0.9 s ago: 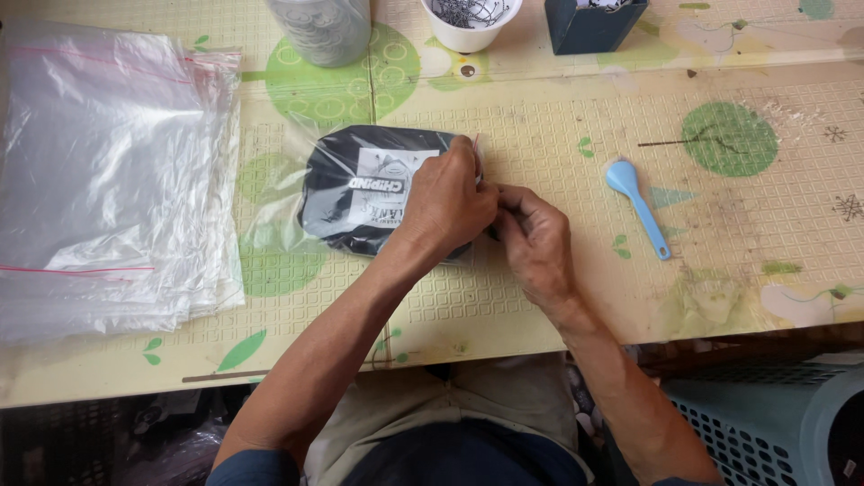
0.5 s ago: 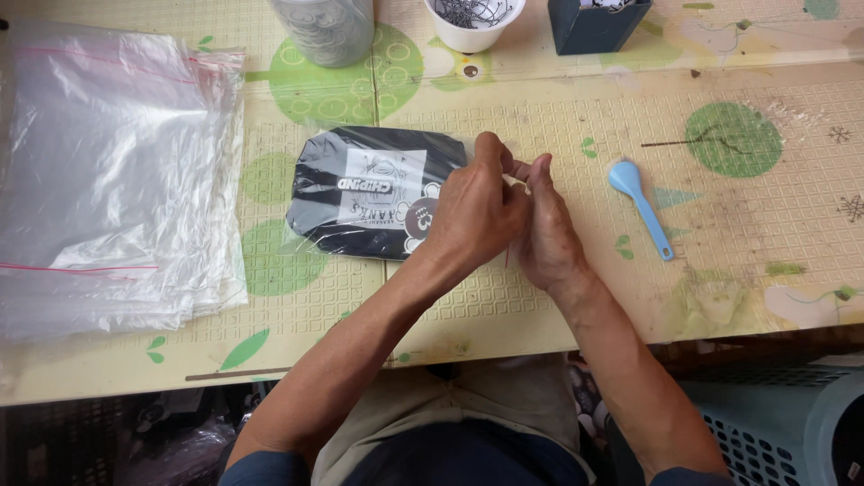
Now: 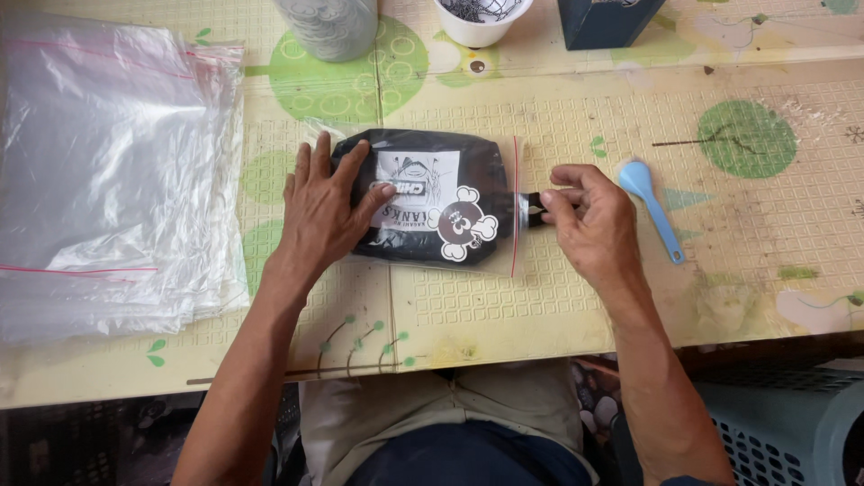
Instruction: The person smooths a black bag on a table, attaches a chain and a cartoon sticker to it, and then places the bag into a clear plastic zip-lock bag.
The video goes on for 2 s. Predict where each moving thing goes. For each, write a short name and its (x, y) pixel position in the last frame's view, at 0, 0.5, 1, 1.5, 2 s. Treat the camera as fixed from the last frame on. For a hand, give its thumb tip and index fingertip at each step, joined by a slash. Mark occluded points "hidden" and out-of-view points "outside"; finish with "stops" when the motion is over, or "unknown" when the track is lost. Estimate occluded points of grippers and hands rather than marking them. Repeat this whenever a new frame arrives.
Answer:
black pouch with white label and cartoon sticker: (416, 197) (400, 196) (361, 194) stops
clear zip-lock bag with red seal: (416, 200) (409, 199) (377, 197) stops
left hand: (394, 186)/(363, 145) (402, 201)/(337, 134) (420, 213)/(392, 151) (413, 211)/(388, 152) (413, 207)/(389, 150)
right hand: (546, 194)/(553, 171) (478, 210)/(496, 224) (459, 206)/(466, 196) (438, 204)/(432, 191) (432, 200)/(442, 191)

